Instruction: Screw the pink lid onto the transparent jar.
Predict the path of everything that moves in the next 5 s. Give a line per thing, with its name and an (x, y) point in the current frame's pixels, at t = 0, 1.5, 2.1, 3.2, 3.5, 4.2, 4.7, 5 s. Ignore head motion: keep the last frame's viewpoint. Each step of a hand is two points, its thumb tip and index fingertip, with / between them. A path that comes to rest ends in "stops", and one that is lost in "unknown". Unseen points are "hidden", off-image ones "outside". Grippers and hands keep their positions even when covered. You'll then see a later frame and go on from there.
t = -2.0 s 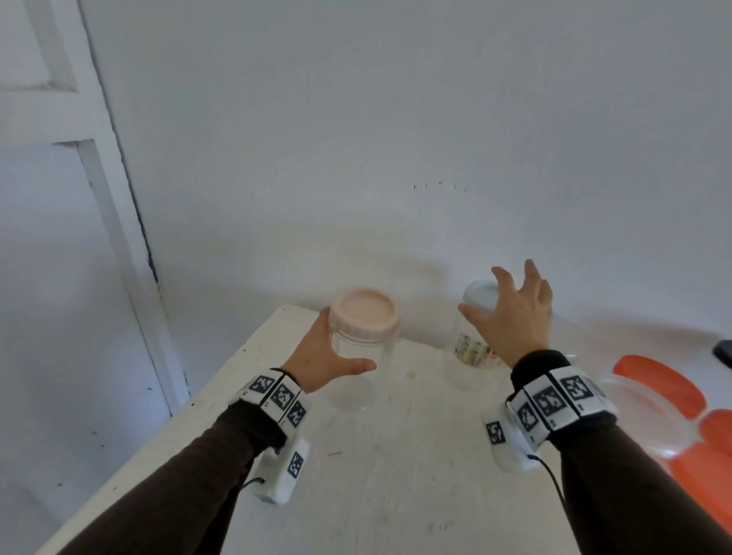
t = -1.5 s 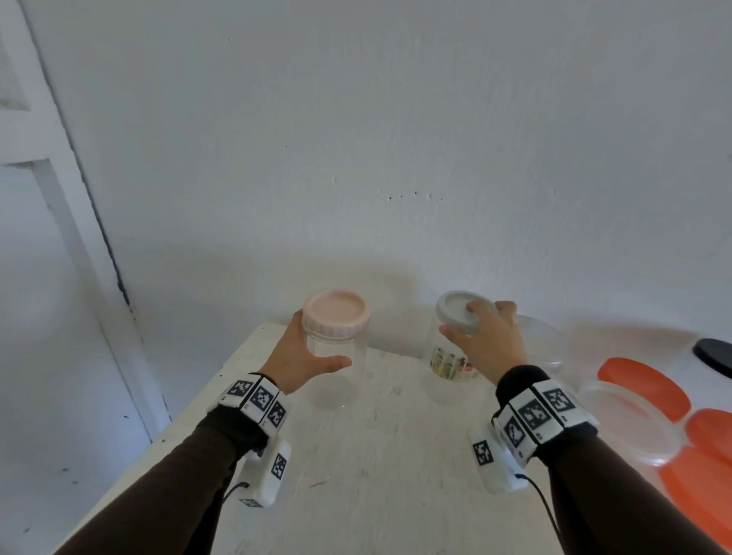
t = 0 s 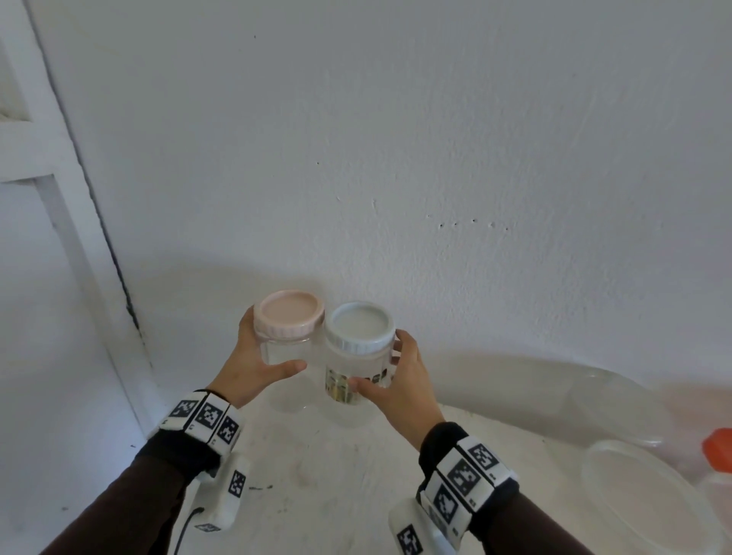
transparent jar with pink lid: (291, 347) (300, 359) (293, 354) stops
clear jar with clear lid: (646, 515) (523, 480) (423, 405) stops
clear jar with clear lid: (606, 421) (606, 421) (606, 421) (553, 430) (509, 430) (501, 425) stops
clear jar with clear lid: (718, 509) (718, 509) (718, 509) (718, 509) (718, 509) (718, 509) outside outside
left hand: (305, 363)/(263, 304) (340, 347)/(330, 303) (342, 352)/(330, 315) (332, 358)/(328, 314) (329, 355)/(328, 312) (315, 342)/(315, 305) (354, 348)/(354, 306) (490, 490)/(488, 420)
right hand: (349, 379)/(389, 326) (510, 483)/(503, 419) (408, 401)/(405, 359) (552, 428)/(544, 392) (512, 433)/(502, 393) (498, 427)/(493, 387) (702, 526)/(716, 487) outside/(652, 492)

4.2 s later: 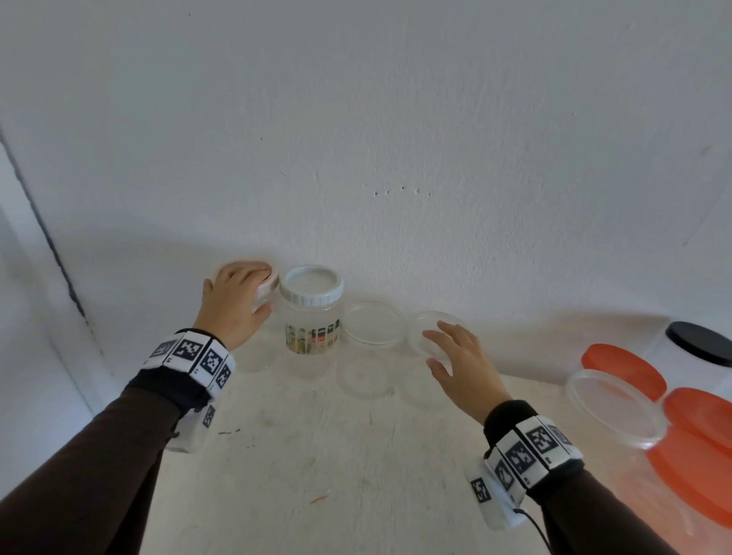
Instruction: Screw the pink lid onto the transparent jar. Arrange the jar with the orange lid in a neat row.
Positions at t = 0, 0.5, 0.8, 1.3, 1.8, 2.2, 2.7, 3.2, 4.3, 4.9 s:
clear jar with clear lid: (606, 431) (597, 434) (568, 447) (590, 513) (570, 496) (590, 397) (464, 316) (434, 301) (429, 300) (420, 300)
jar with orange lid: hidden outside outside outside outside (573, 504) (517, 429) (502, 398) (557, 401) (557, 401)
jar with orange lid: (689, 492) (689, 492) (689, 492) (689, 492) (689, 492) (689, 492) (689, 492) (689, 492) (686, 489) (549, 468)
left hand: (270, 303)/(268, 270) (304, 297)/(301, 262) (410, 381)/(411, 338) (612, 517)/(572, 424) (616, 523)/(563, 417) (618, 410)/(563, 309) (494, 330)/(460, 278) (442, 298)/(444, 270) (445, 290)/(442, 266) (584, 425)/(561, 384)
right hand: (428, 356)/(425, 327) (568, 404)/(580, 378) (540, 424)/(535, 385) (706, 544)/(709, 482) outside outside/(601, 483) (535, 460)/(522, 409) (512, 411)/(500, 375) (653, 480)/(658, 435) (598, 513)/(581, 472)

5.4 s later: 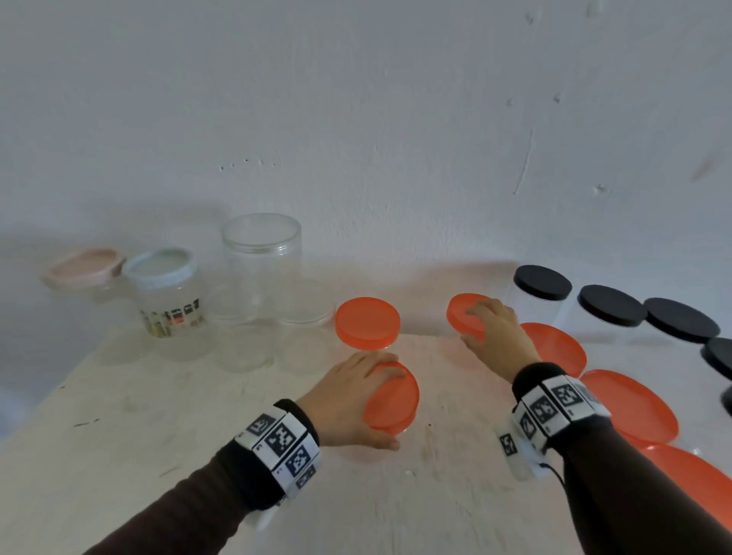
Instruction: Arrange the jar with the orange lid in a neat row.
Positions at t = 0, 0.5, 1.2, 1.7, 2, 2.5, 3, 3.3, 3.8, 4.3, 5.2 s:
jar with orange lid: (381, 409) (349, 401) (349, 402) (385, 329) (381, 301) (378, 296) (374, 292) stops
jar with orange lid: (470, 327) (444, 335) (426, 336) (430, 342) stops
jar with orange lid: (554, 358) (554, 358) (554, 358) (542, 365) (504, 381) (451, 414) (460, 308) (438, 299) stops
jar with orange lid: (626, 418) (626, 418) (626, 418) (626, 418) (626, 418) (626, 418) (626, 418) (626, 418) (626, 418) (626, 418) (507, 383)
left hand: (400, 449)/(404, 372) (368, 433)/(369, 363) (363, 440)/(368, 362) (400, 374)/(387, 285) (396, 328)/(384, 264) (398, 308)/(389, 268) (392, 301)/(384, 267) stops
right hand: (464, 332)/(466, 305) (443, 340)/(439, 316) (425, 344)/(420, 316) (510, 363)/(529, 338) (491, 384)/(490, 353) (432, 435)/(439, 374) (446, 318)/(468, 280) (421, 305)/(448, 270) (424, 331)/(466, 300) (484, 359)/(526, 321) (496, 395)/(520, 358)

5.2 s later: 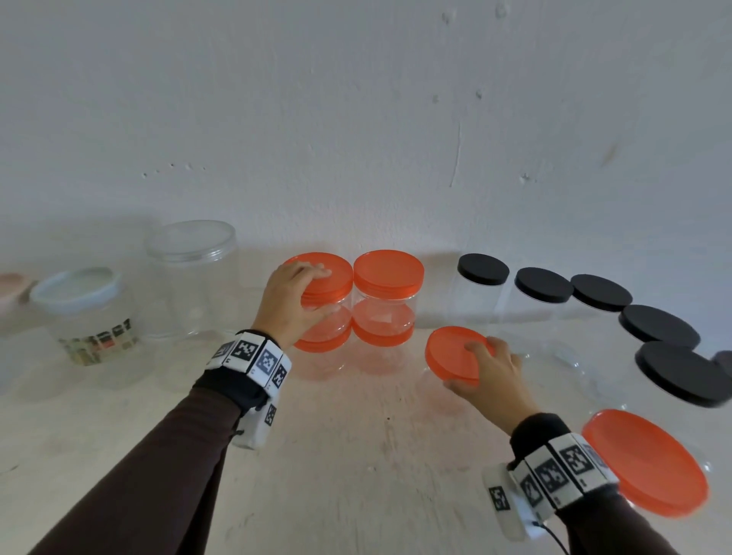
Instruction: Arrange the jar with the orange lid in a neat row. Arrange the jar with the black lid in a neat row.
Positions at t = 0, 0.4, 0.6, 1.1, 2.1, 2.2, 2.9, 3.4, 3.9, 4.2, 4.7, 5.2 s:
jar with orange lid: (455, 368) (440, 343) (439, 337) stops
jar with orange lid: (636, 474) (636, 474) (636, 474) (636, 474) (637, 483) (625, 471) (488, 374) (461, 296) (449, 289) stops
left hand: (340, 303)/(327, 269) (338, 302)/(328, 267) (343, 303)/(331, 270) (340, 301)/(331, 270) (339, 303)/(326, 272) (339, 303)/(326, 272) (347, 306)/(328, 274) (341, 303)/(329, 271) (347, 304)/(329, 272) (334, 302)/(328, 270) (519, 307)/(496, 281) (725, 416)/(664, 334)
right hand: (445, 381)/(466, 343) (433, 353)/(445, 322) (432, 345)/(445, 317) (428, 335)/(442, 309) (570, 420)/(610, 387) (578, 444)/(618, 418) (462, 393)/(475, 338) (448, 304)/(461, 264) (442, 298)/(451, 261) (451, 297)/(462, 257) (642, 361)/(629, 321) outside

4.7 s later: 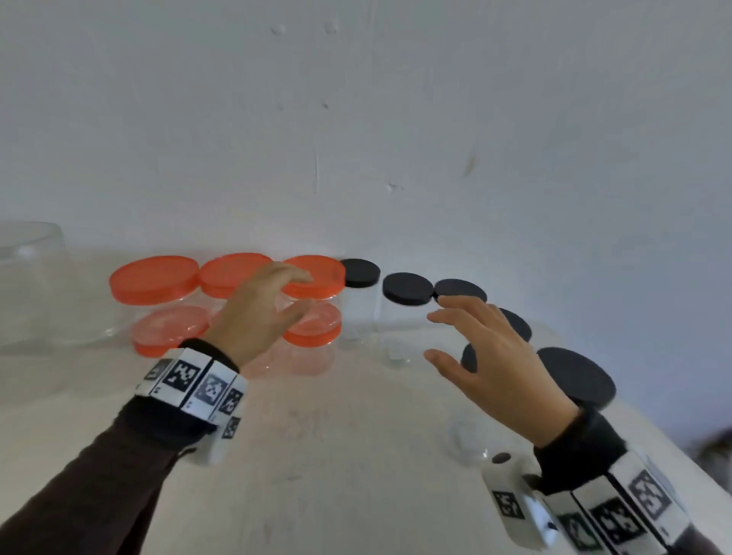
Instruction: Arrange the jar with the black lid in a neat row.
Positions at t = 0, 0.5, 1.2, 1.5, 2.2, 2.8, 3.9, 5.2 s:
tall jar with black lid: (509, 332) (509, 332) (509, 332) (509, 332) (557, 384) (576, 379) stops
tall jar with black lid: (478, 395) (494, 401) (332, 373) (306, 368) (305, 368) (291, 368) (295, 364) (295, 363)
tall jar with black lid: (566, 400) (549, 411) (545, 340) (550, 335) stops
left hand: (321, 302)/(315, 278) (526, 407)/(488, 330) (364, 365)/(322, 314) (318, 360)/(296, 313) (327, 354)/(292, 313) (309, 354)/(280, 315) (320, 349)/(283, 307) (320, 346)/(285, 306)
right hand: (423, 351)/(423, 314) (552, 412)/(541, 351) (549, 331)/(551, 298) (529, 316)/(528, 284) (572, 381)/(566, 341) (502, 345)/(502, 308) (389, 315)/(393, 265) (357, 286)/(368, 254)

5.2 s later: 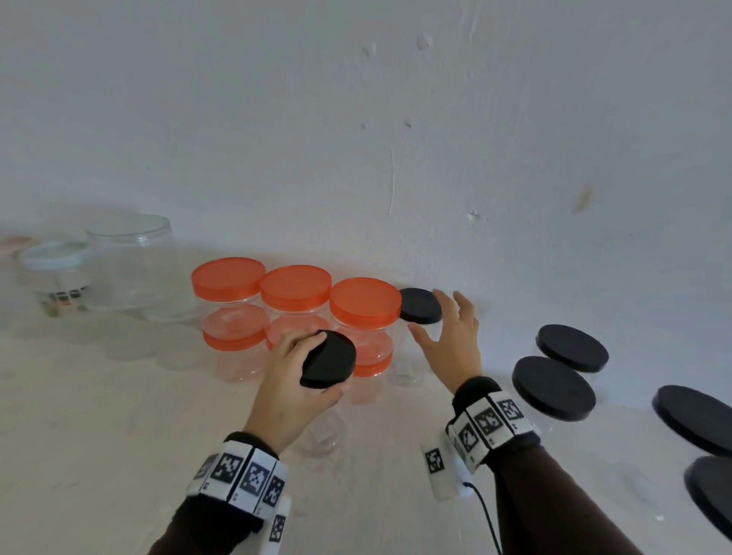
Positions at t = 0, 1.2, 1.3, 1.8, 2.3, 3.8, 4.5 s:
tall jar with black lid: (414, 336) (421, 359) stops
tall jar with black lid: (540, 421) (540, 421) (540, 421) (540, 421) (531, 419) (478, 368) (477, 369)
tall jar with black lid: (563, 366) (563, 366) (563, 366) (563, 366) (563, 366) (563, 366) (550, 381)
right hand: (413, 324)/(434, 290) (418, 354)/(433, 321) (417, 352)/(432, 319) (455, 377)/(466, 337) (527, 409)/(538, 376) (478, 358)/(488, 326) (548, 358)/(550, 336)

